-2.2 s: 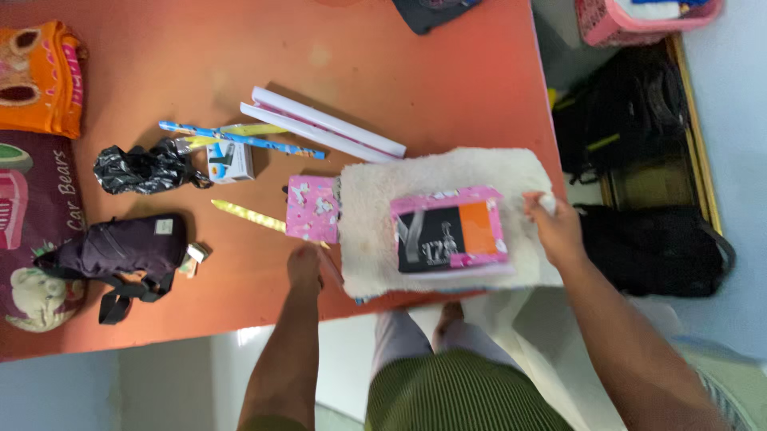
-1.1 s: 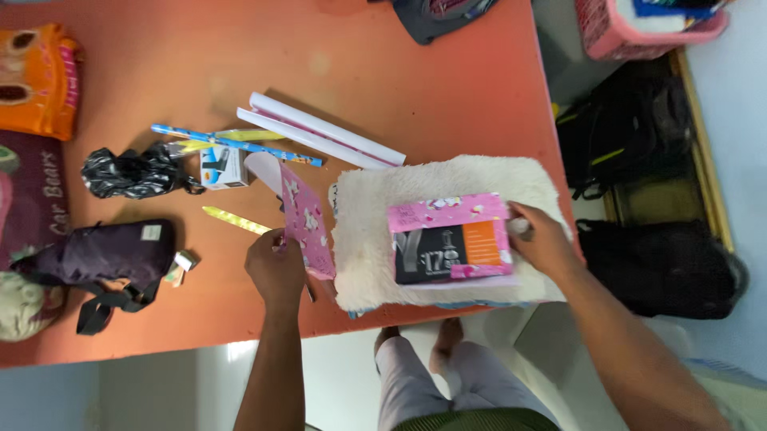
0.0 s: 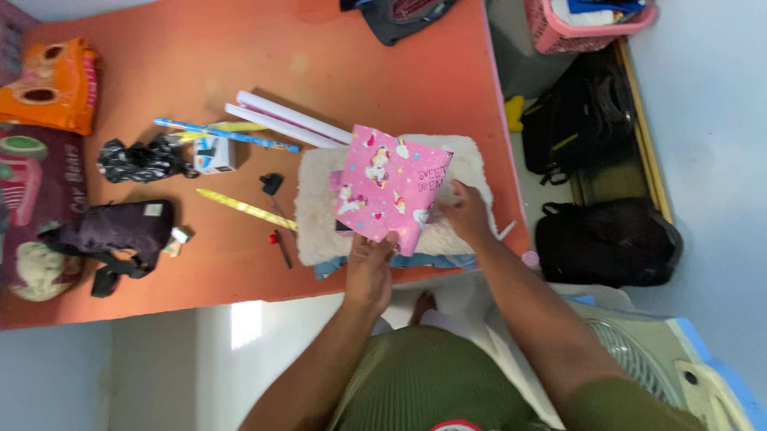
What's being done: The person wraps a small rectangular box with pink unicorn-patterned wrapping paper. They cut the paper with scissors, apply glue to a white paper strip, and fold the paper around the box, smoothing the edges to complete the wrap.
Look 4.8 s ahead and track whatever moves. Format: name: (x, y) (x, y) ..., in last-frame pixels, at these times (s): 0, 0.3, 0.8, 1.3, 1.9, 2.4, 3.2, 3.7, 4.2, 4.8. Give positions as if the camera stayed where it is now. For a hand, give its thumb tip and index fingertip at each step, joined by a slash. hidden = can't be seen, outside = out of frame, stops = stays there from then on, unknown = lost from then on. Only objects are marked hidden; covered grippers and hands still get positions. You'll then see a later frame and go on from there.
pink unicorn wrapping paper sheet: (391, 186) (405, 183) (400, 177) (429, 182) (410, 232) (408, 222) (413, 209) (408, 212) stops
left hand: (390, 238)/(378, 216) (407, 228)/(395, 208) (406, 219)/(391, 201) (444, 235)/(426, 213) (336, 242)/(326, 225) (336, 242)/(326, 220) (340, 210)/(328, 189) (343, 226)/(329, 198) (342, 236)/(325, 201) (341, 229)/(327, 210)
right hand: (440, 208)/(450, 184) (445, 197)/(451, 185) (485, 227)/(485, 218) (490, 211)/(476, 202) (465, 241)/(456, 235) (455, 218)/(457, 208) (453, 193)/(453, 189) (450, 191)/(448, 195) (449, 192)/(451, 189) (444, 188)/(448, 187)

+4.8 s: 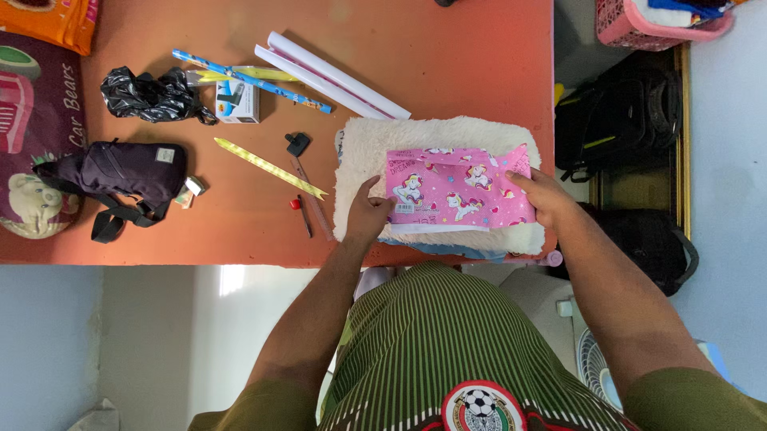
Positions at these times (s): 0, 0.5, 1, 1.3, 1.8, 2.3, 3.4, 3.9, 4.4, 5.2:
pink unicorn wrapping paper sheet: (460, 192) (456, 189) (455, 190) (454, 185) (459, 187) (475, 186) (476, 186) (480, 175) (472, 184) (478, 188)
left hand: (394, 201)/(378, 179) (384, 198)/(373, 174) (383, 183)/(378, 183) (378, 177)/(373, 175) (397, 202)/(371, 161) (399, 198)/(382, 160) (391, 176)/(377, 146) (389, 168)/(375, 142) (391, 175)/(375, 150) (400, 166)/(379, 143)
right hand: (508, 173)/(507, 172) (516, 176)/(520, 167) (515, 179)/(527, 157) (516, 176)/(528, 156) (522, 174)/(530, 154) (539, 178)/(550, 158) (545, 172)/(549, 152) (550, 165)/(552, 145) (537, 176)/(541, 160) (542, 175)/(549, 161)

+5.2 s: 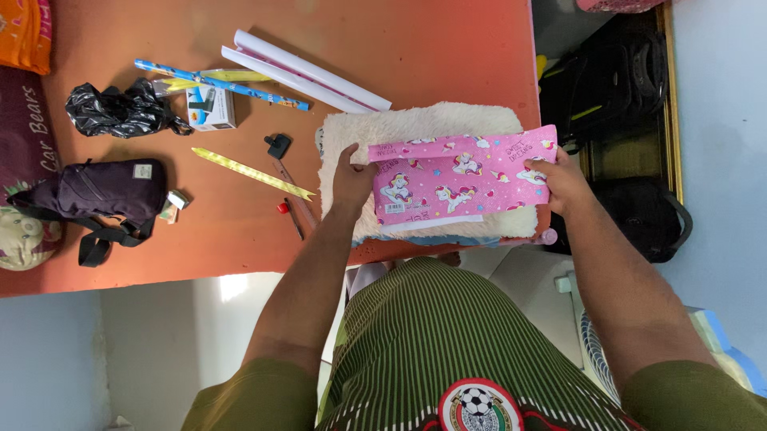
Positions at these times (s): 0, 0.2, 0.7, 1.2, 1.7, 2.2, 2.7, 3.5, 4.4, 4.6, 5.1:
pink unicorn wrapping paper sheet: (463, 180) (462, 179) (460, 172) (467, 177) (494, 203) (468, 169) (467, 167) (466, 164) (511, 171) (485, 165) (460, 142)
left hand: (380, 165)/(357, 144) (389, 205)/(360, 154) (383, 201)/(357, 163) (379, 197)/(375, 183) (395, 212)/(401, 205) (388, 172)/(386, 182) (388, 170)/(384, 184) (388, 172)/(376, 181) (417, 174)/(416, 166) (409, 170)/(407, 161) (388, 166)/(385, 160)
right hand: (527, 161)/(533, 145) (527, 163)/(532, 146) (521, 166)/(529, 146) (538, 164)/(538, 148) (573, 190)/(576, 164) (535, 155)/(538, 139) (532, 155)/(537, 140) (530, 154)/(538, 135) (586, 171)/(594, 150) (611, 174)/(605, 168) (517, 225)/(514, 225)

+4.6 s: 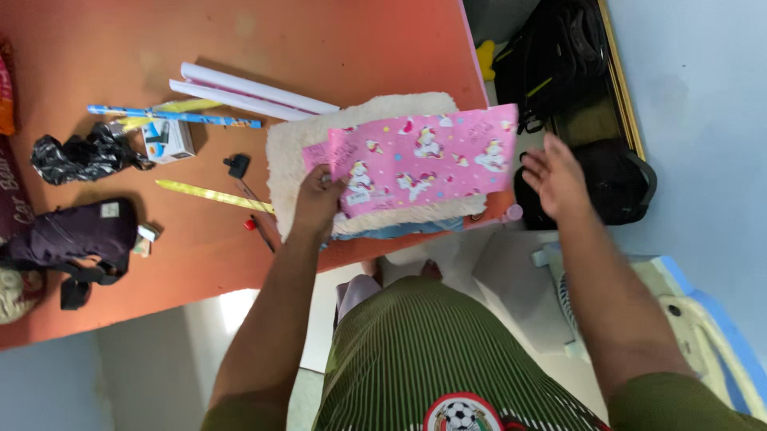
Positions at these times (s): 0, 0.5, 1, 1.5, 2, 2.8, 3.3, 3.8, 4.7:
pink unicorn wrapping paper sheet: (422, 160) (393, 141) (388, 143) (367, 141) (348, 138) (352, 139) (350, 140) (337, 150) (301, 169)
black and yellow handled scissors: hidden (483, 195) (484, 202) (498, 190) (437, 204) (417, 188) (415, 190) (408, 190) (388, 189)
left hand: (347, 178)/(344, 169) (323, 179)/(320, 172) (316, 189)/(313, 182) (296, 196)/(293, 189) (275, 194)/(272, 187) (274, 196)/(272, 188) (272, 197)/(270, 190) (290, 207)/(272, 182) (278, 221)/(269, 202)
right hand: (550, 147)/(546, 142) (480, 211)/(478, 211) (474, 207)/(475, 207) (498, 202)/(494, 183) (436, 219)/(433, 217) (416, 203)/(411, 195) (410, 201)/(409, 197) (407, 212)/(406, 202) (388, 208)/(383, 198)

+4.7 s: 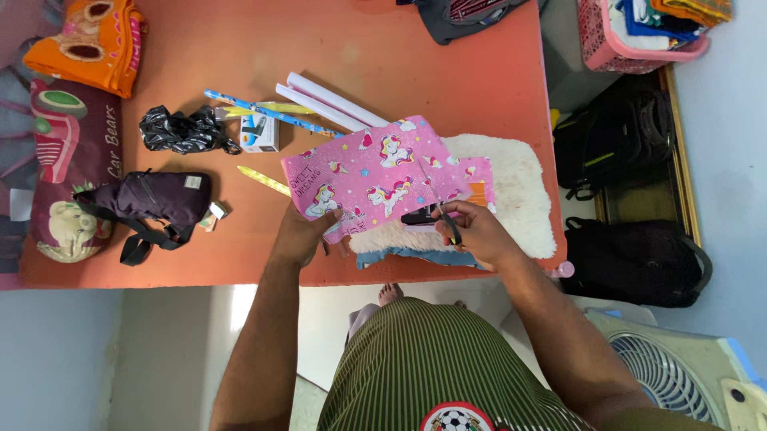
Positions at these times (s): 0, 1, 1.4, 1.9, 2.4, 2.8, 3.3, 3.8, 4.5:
pink unicorn wrapping paper sheet: (372, 175) (340, 187) (365, 187) (358, 214) (339, 238) (329, 246) (329, 251) (325, 258) (326, 260)
black and yellow handled scissors: (441, 212) (415, 216) (418, 217) (419, 237) (410, 241) (401, 245) (395, 245) (382, 242) (364, 232)
left hand: (339, 215)/(335, 197) (314, 223)/(308, 199) (288, 206)/(250, 188) (346, 177)/(348, 172) (339, 199)/(336, 178) (334, 222)/(328, 171) (333, 226)/(329, 172) (334, 234)/(333, 184) (330, 232)/(329, 183)
right hand: (437, 228)/(435, 219) (415, 226)/(409, 223) (417, 233)/(411, 223) (418, 251)/(410, 239) (406, 253)/(398, 242) (399, 259)/(386, 246) (394, 261)/(384, 244) (384, 261)/(372, 246) (367, 248)/(356, 235)

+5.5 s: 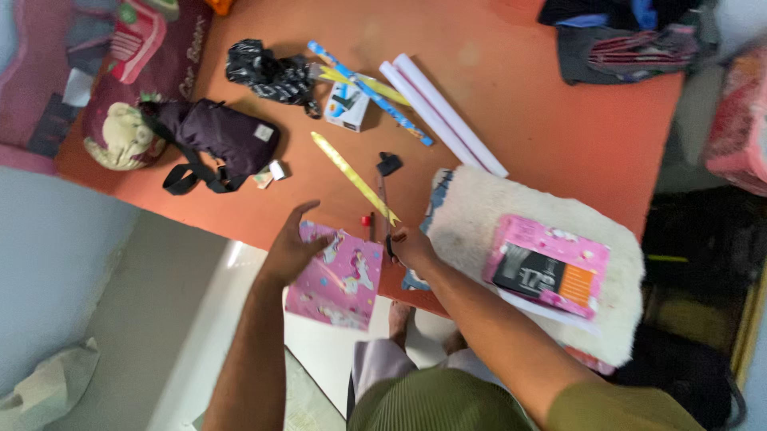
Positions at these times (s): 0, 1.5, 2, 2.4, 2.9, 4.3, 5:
pink unicorn wrapping paper sheet: (336, 275) (382, 306) (547, 301) (537, 297) (507, 287) (663, 250) (663, 293)
left hand: (332, 238)/(316, 204) (399, 267)/(398, 211) (489, 270)/(488, 260) (490, 275)/(489, 267) (435, 260)/(467, 254) (648, 257)/(648, 243) (650, 298)/(648, 267)
right hand: (387, 242)/(391, 250) (409, 285)/(400, 270) (609, 304)/(605, 298) (595, 301)/(590, 293) (551, 328)/(546, 324) (573, 312)/(576, 310) outside

